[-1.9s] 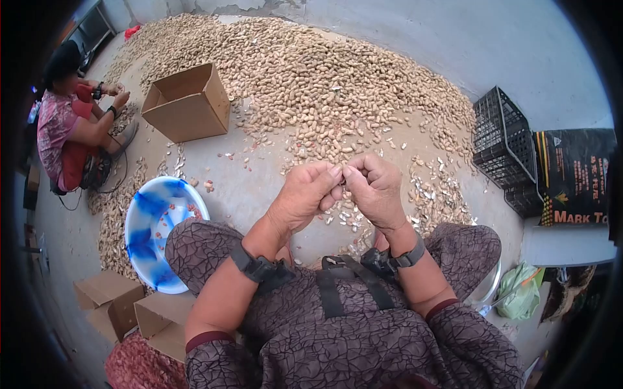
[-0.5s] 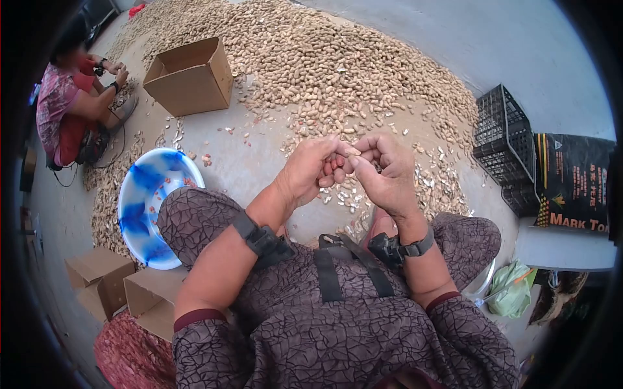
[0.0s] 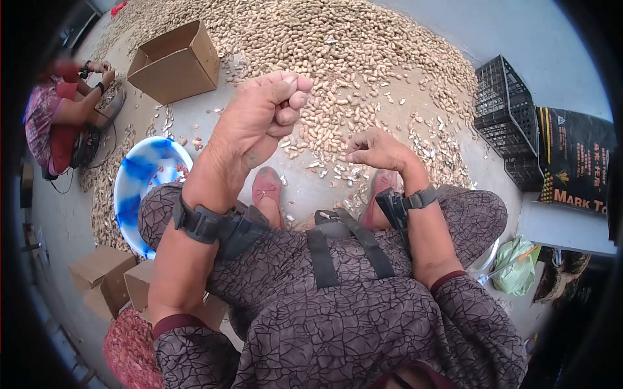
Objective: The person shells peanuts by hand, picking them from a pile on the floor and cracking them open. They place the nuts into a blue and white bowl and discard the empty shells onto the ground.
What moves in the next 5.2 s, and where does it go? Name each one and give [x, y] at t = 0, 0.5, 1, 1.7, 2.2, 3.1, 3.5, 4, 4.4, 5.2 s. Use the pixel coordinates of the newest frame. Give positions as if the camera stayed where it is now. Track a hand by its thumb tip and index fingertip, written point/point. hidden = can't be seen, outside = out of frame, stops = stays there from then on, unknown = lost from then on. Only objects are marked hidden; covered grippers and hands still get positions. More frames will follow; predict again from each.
peanut pod: hidden hidden hidden [308, 113] [327, 105] [317, 101] [335, 104] [339, 102] [344, 100] [346, 105]
handful of red peanut kernels: [283, 104] [246, 77] [245, 88] hidden hidden hidden hidden hidden hidden hidden
left hand: [296, 76]/[308, 85] [256, 45]/[274, 53] [254, 60]/[268, 71] [301, 107]/[306, 121] [144, 60]/[156, 65] [120, 94]/[132, 92] [339, 108]/[340, 106] [342, 108]/[352, 101] [350, 119]/[361, 106] [346, 125]/[362, 112]
right hand: [350, 162]/[354, 163] [350, 164]/[351, 164] [342, 166]/[343, 164] [316, 109]/[316, 113] [326, 99]/[325, 113] [319, 99]/[321, 114] [343, 95]/[338, 101] [334, 109]/[323, 95] [334, 102]/[320, 98] [334, 109]/[321, 110]

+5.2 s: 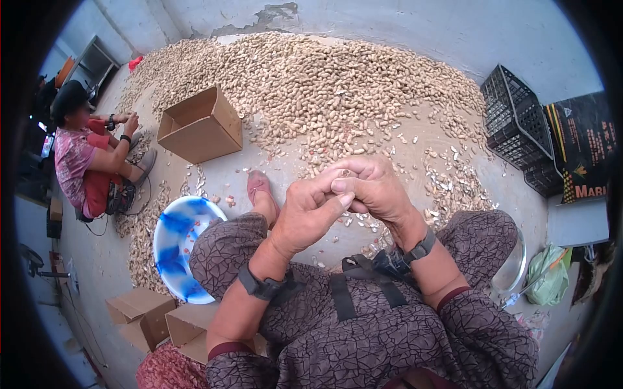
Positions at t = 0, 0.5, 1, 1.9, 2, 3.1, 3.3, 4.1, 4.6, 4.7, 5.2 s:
peanut pod: [346, 176] [333, 169] [339, 157] [350, 184] [350, 186] [352, 157] [350, 158] [358, 163] [357, 170] hidden hidden
left hand: [347, 194]/[361, 178] [328, 163]/[339, 156] [333, 157]/[349, 156] [349, 184]/[359, 193] [348, 183]/[358, 192] [351, 161]/[366, 160] [347, 159]/[360, 163] [356, 160]/[367, 160] [358, 171]/[369, 170] [355, 174]/[366, 172] [351, 186]/[359, 182]
right hand: [335, 183]/[326, 184] [341, 172]/[336, 168] [347, 154]/[342, 169] [361, 190]/[361, 203] [359, 193]/[361, 207] [358, 159]/[362, 163] [357, 159]/[360, 162] [369, 161]/[365, 156] [365, 169]/[360, 166] [365, 172]/[365, 173] [360, 184]/[361, 181]

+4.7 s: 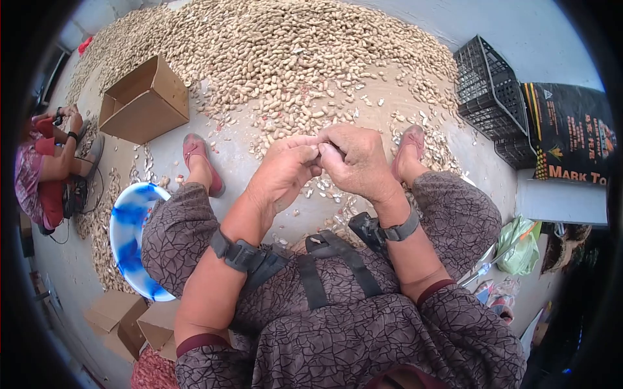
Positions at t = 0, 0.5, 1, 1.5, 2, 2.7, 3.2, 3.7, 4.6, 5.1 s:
peanut pod: hidden hidden hidden hidden hidden [355, 146] [317, 116] [308, 118] [316, 98] [359, 103]
left hand: [317, 147]/[331, 145] [312, 161]/[322, 157] [264, 102]/[279, 109] [252, 106]/[268, 106] [268, 102]/[282, 113] [273, 100]/[286, 112] [291, 102]/[304, 107] [304, 125]/[305, 120] [322, 109]/[337, 96] [377, 122]/[392, 118]
right hand: [330, 145]/[329, 147] [323, 160]/[325, 157] [356, 166]/[367, 173] [343, 155]/[345, 151] [339, 158]/[345, 153] [358, 141]/[352, 143] [324, 104]/[315, 107] [309, 110]/[292, 111] [329, 79]/[305, 90] [354, 102]/[329, 104]

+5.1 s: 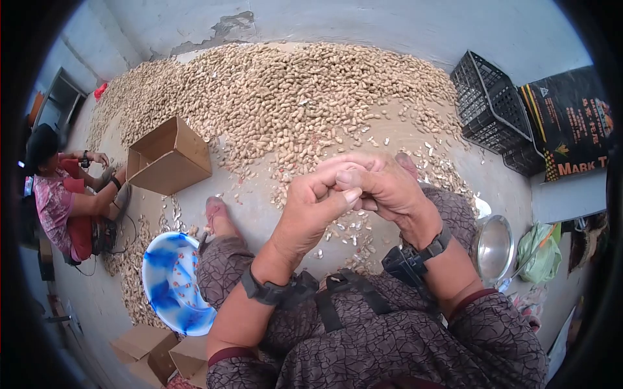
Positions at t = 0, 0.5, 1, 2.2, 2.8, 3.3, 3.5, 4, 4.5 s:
peanut pod: [346, 173] [346, 157] [347, 153] [309, 145] [313, 156] [322, 156] [326, 150] [323, 166] [317, 172]
left hand: [359, 189]/[373, 182] [345, 178]/[359, 169] [347, 178]/[356, 151] [299, 141]/[316, 134] [305, 138]/[322, 147] [311, 143]/[326, 156] [324, 150]/[333, 161] [322, 171]/[329, 176] [317, 176]/[329, 179]
right hand: [341, 173]/[324, 173] [341, 151]/[323, 158] [337, 160]/[329, 165] [317, 139]/[316, 147] [319, 155]/[324, 156] [326, 166]/[337, 166] [333, 157]/[338, 158] [336, 167]/[328, 164] [326, 173]/[320, 172]

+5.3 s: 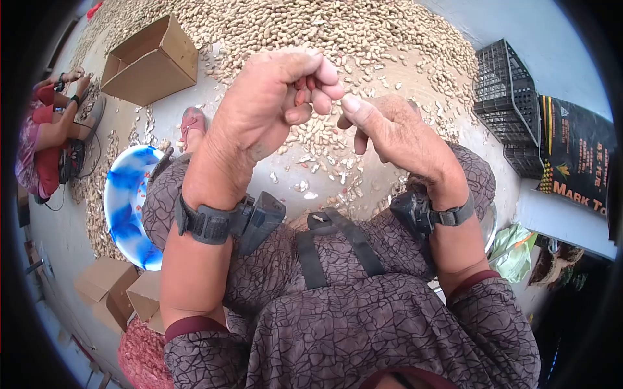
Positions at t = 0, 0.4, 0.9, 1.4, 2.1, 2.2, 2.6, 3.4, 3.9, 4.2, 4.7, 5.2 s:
peanut pod: hidden [378, 124] [361, 79] [367, 82] [378, 83] [371, 83] [382, 88] [388, 80] [385, 81] [375, 76] [375, 55] [366, 54]
handful of red peanut kernels: [305, 89] hidden hidden hidden hidden [359, 116] [360, 114] [364, 110] hidden hidden hidden hidden
left hand: [315, 54]/[335, 75] [385, 120]/[393, 116] [349, 73]/[357, 89] [359, 72]/[375, 87] [372, 81]/[395, 92] [372, 73]/[398, 86] [385, 89]/[394, 103] [378, 61]/[399, 84] [380, 72]/[398, 104] [371, 64]/[393, 92] [366, 61]/[379, 87] [359, 44]/[380, 72]
right hand: [347, 101]/[361, 138] [382, 56]/[354, 96] [377, 83]/[364, 75] [375, 81]/[372, 75] [372, 84]/[357, 83] [377, 84]/[361, 87] [373, 83]/[358, 85] [375, 86]/[359, 78] [365, 87]/[354, 80] [364, 89]/[350, 84] [390, 55]/[376, 76] [378, 51]/[365, 75]

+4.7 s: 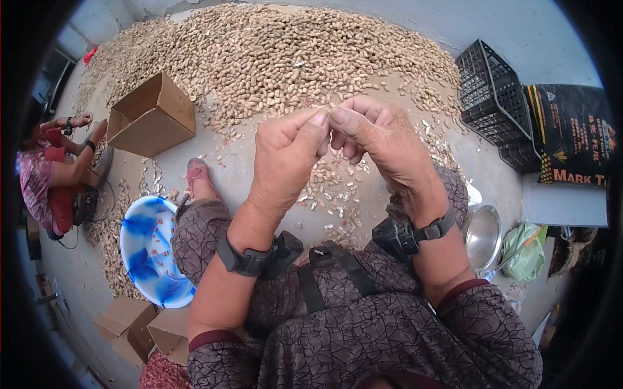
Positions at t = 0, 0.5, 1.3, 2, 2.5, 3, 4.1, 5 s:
peanut pod: [327, 111] [318, 112] [324, 112] [325, 141] [319, 150] hidden hidden hidden
left hand: [320, 118]/[337, 138] [310, 106]/[333, 126] [300, 98]/[325, 116] [315, 122]/[330, 147] [321, 149]/[331, 159] [286, 132]/[297, 144] [295, 125]/[306, 126] [311, 147]/[318, 150]
right hand: [335, 111]/[333, 128] [328, 107]/[323, 130] [354, 104]/[337, 102] [329, 132]/[325, 135] [328, 151]/[334, 155] [346, 182]/[350, 175] [385, 137]/[387, 135] [356, 142]/[355, 138]

